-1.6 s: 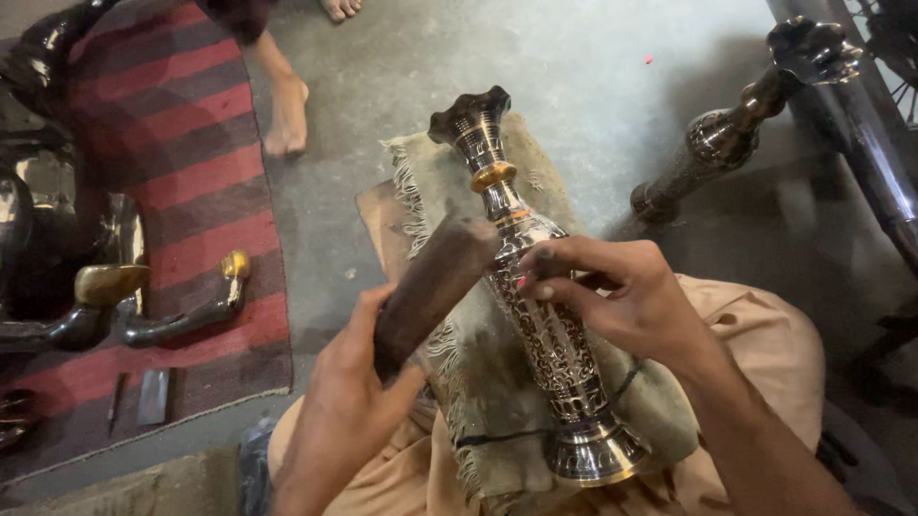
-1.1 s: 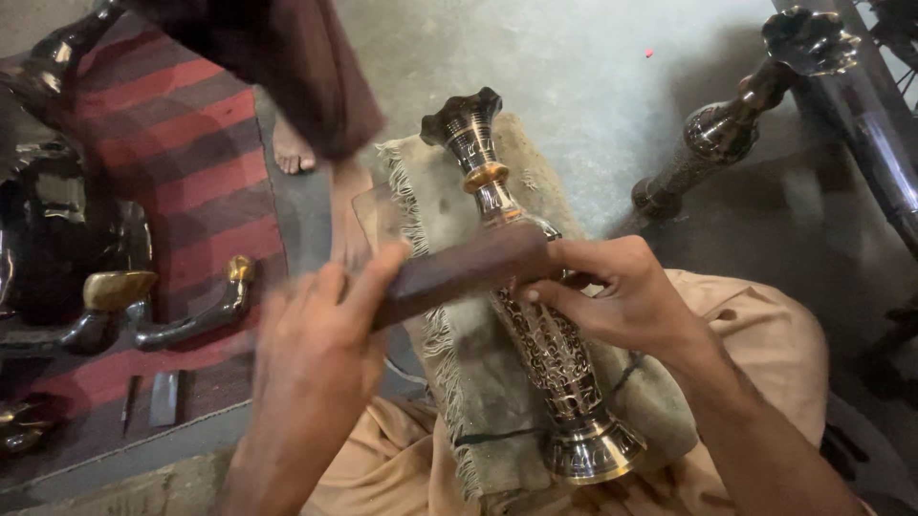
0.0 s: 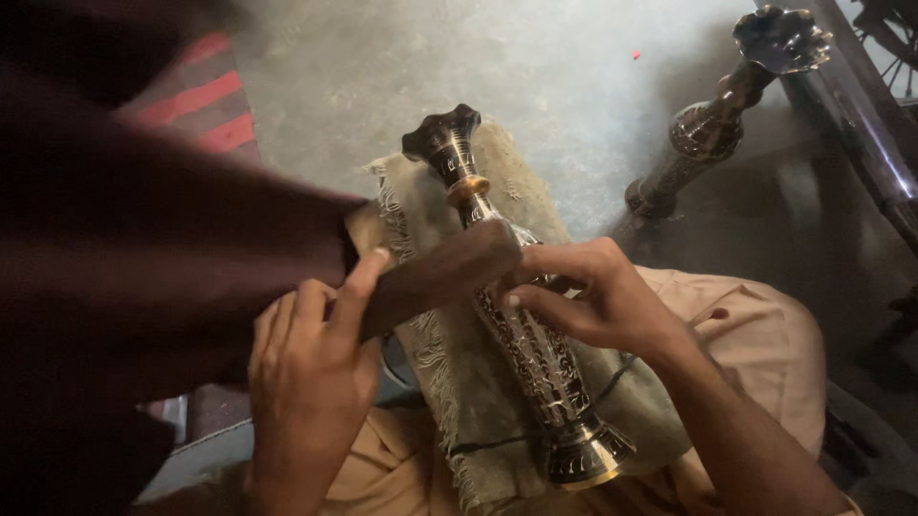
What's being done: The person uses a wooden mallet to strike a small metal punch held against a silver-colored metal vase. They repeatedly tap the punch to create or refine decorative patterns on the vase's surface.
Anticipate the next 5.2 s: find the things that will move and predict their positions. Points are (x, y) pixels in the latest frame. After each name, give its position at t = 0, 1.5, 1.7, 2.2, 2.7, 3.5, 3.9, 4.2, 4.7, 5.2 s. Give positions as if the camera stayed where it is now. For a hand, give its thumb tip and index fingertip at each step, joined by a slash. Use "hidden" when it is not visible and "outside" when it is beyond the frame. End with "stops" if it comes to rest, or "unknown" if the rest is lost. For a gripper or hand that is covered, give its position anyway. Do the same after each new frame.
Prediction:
dark wooden mallet stick: (384, 304) (375, 293) (372, 301) (375, 366) (368, 341) (380, 318) (367, 311) (382, 310) (376, 309) (343, 308)
small metal punch: hidden (519, 287) (521, 285) (503, 277) (488, 279) (488, 280) (487, 278) (491, 278) (487, 278) (480, 281)
left hand: (368, 334)/(375, 248) (339, 311)/(389, 236) (345, 319)/(387, 242) (442, 384)/(397, 339) (383, 385)/(348, 331) (373, 361)/(358, 276) (377, 344)/(336, 270) (364, 353)/(362, 275) (355, 347)/(353, 266) (363, 336)/(317, 257)
right hand: (509, 299)/(498, 289) (517, 308)/(506, 286) (524, 303)/(513, 286) (520, 301)/(496, 271) (504, 301)/(481, 272) (507, 295)/(484, 276) (503, 294)/(480, 269) (504, 293)/(481, 275) (498, 300)/(481, 286) (505, 296)/(478, 271)

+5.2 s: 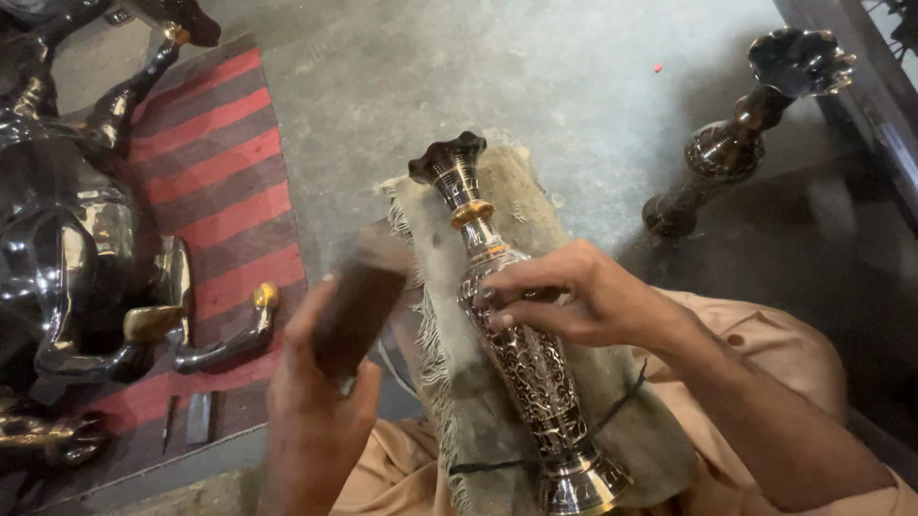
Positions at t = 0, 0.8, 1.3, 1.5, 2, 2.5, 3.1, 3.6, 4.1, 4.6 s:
dark wooden mallet stick: (349, 327) (365, 316) (348, 384) (383, 379) (384, 377) (381, 353) (372, 351) (384, 343) (360, 351) (366, 345)
small metal punch: (486, 301) (506, 299) (514, 278) (477, 297) (472, 298) (480, 296) (479, 293) (483, 292) (478, 296) (483, 289)
left hand: (368, 354)/(324, 278) (347, 353)/(356, 280) (415, 400)/(365, 346) (444, 409)/(405, 363) (408, 415)/(358, 362) (373, 388)/(358, 316) (386, 378)/(346, 312) (374, 380)/(355, 318) (372, 378)/(337, 311) (366, 382)/(335, 319)
right hand: (511, 317)/(484, 292) (509, 317)/(497, 309) (527, 298)/(503, 273) (496, 324)/(462, 295) (496, 322)/(458, 293) (501, 313)/(469, 302) (504, 306)/(474, 291) (506, 307)/(476, 297) (505, 305)/(470, 294) (503, 309)/(470, 283)

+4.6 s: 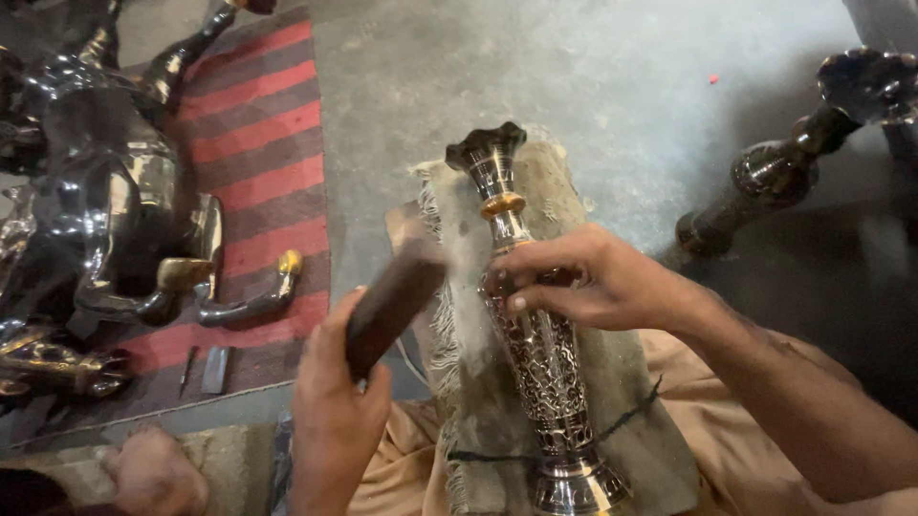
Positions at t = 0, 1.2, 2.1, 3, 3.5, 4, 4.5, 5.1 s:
dark wooden mallet stick: (379, 322) (382, 362) (451, 238) (445, 250) (391, 247) (429, 240) (401, 247) (398, 244)
small metal punch: (501, 282) (585, 268) (588, 270) (580, 272) (575, 276) (573, 271) (564, 279) hidden
left hand: (374, 358)/(353, 292) (444, 390)/(407, 342) (406, 266)/(447, 185) (400, 255)/(449, 196) (400, 244)/(446, 188) (403, 262)/(443, 181) (383, 236)/(441, 185) (387, 245)/(447, 188)
right hand: (517, 306)/(488, 275) (575, 287)/(573, 258) (576, 284)/(582, 255) (564, 287)/(570, 262) (565, 288)/(565, 261) (563, 291)/(560, 267) (563, 292)/(559, 269) (555, 284)/(554, 266)

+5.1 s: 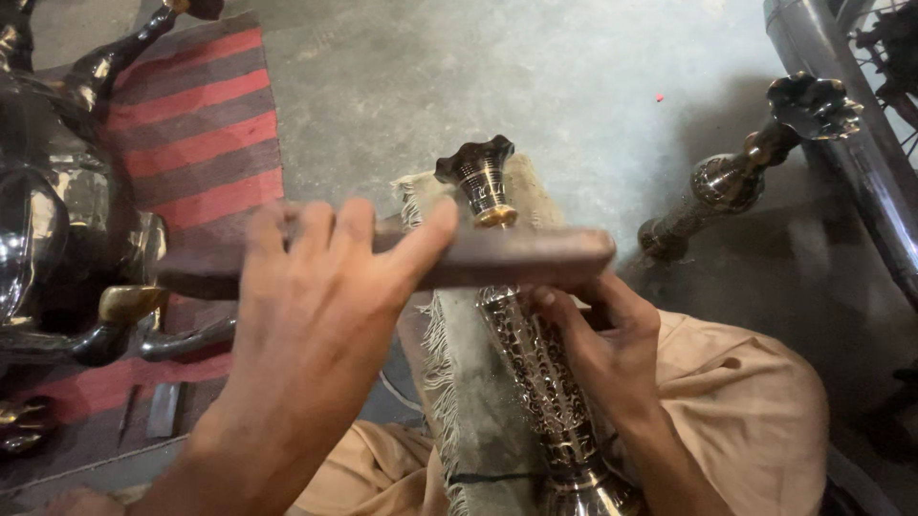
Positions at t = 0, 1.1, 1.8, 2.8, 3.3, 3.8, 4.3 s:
dark wooden mallet stick: (390, 261) (418, 317) (414, 291) (410, 272) (378, 290) (405, 276) (412, 306)
small metal punch: hidden (553, 280) (557, 277) (552, 276) (553, 285) (558, 274) (612, 256)
left hand: (378, 263)/(440, 202) (415, 374)/(395, 283) (389, 325)/(402, 241) (382, 317)/(388, 237) (344, 291)/(395, 232) (360, 300)/(401, 225) (388, 350)/(396, 264)
right hand: (542, 294)/(539, 275) (548, 301)/(545, 264) (551, 297)/(547, 265) (553, 298)/(543, 265) (553, 294)/(542, 272) (551, 290)/(548, 261) (596, 260)/(590, 245)

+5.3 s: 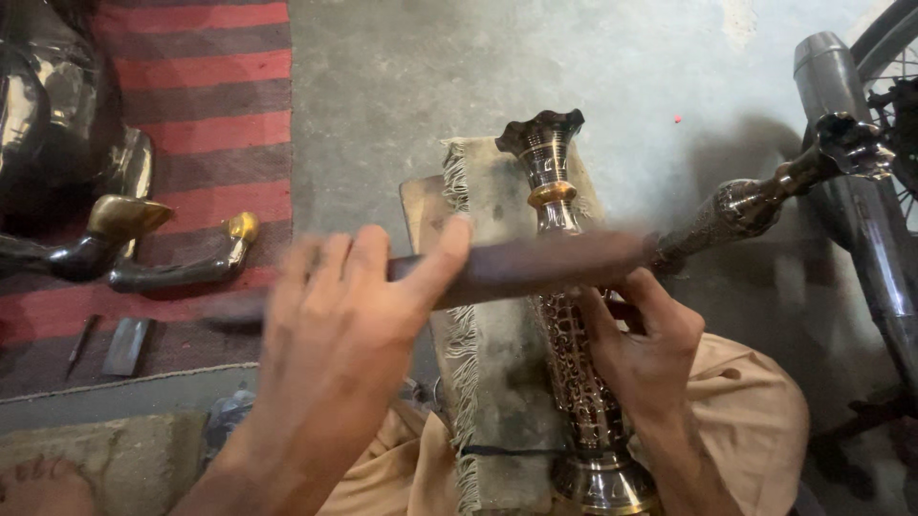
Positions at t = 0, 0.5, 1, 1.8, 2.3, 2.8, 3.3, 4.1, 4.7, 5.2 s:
dark wooden mallet stick: (430, 281) (442, 274) (442, 271) (437, 253) (464, 241) (454, 306) (455, 282) (430, 291) (426, 283) (443, 265)
left hand: (399, 287)/(459, 220) (418, 275)/(455, 215) (408, 288)/(457, 220) (393, 257)/(450, 200) (440, 248)/(482, 172) (439, 361)/(432, 267) (430, 335)/(430, 232) (399, 289)/(438, 234) (392, 284)/(435, 224) (427, 296)/(430, 215)

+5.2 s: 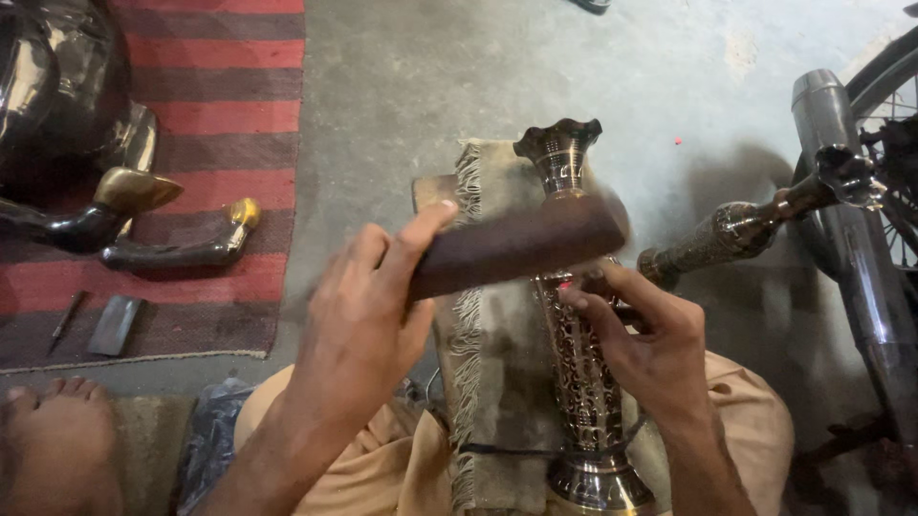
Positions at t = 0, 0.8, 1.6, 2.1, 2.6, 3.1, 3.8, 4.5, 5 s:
dark wooden mallet stick: (452, 262) (444, 278) (455, 271) (508, 266) (501, 233) (478, 247) (508, 232) (482, 244) (478, 292)
small metal punch: (585, 278) (636, 271) hidden hidden (592, 286) (587, 293) (591, 283) (591, 282) (620, 288)
left hand: (433, 293)/(444, 212) (404, 317)/(434, 238) (421, 261)/(491, 215) (438, 289)/(517, 211) (444, 273)/(493, 175) (450, 256)/(483, 197) (447, 274)/(482, 186) (427, 258)/(493, 187) (454, 346)/(459, 264)
right hand: (582, 300)/(579, 268) (626, 279)/(626, 254) (584, 306)/(587, 278) (596, 299)/(596, 282) (573, 300)/(589, 266) (573, 301)/(582, 283) (580, 297)/(588, 270) (582, 294)/(584, 269) (609, 289)/(608, 262)

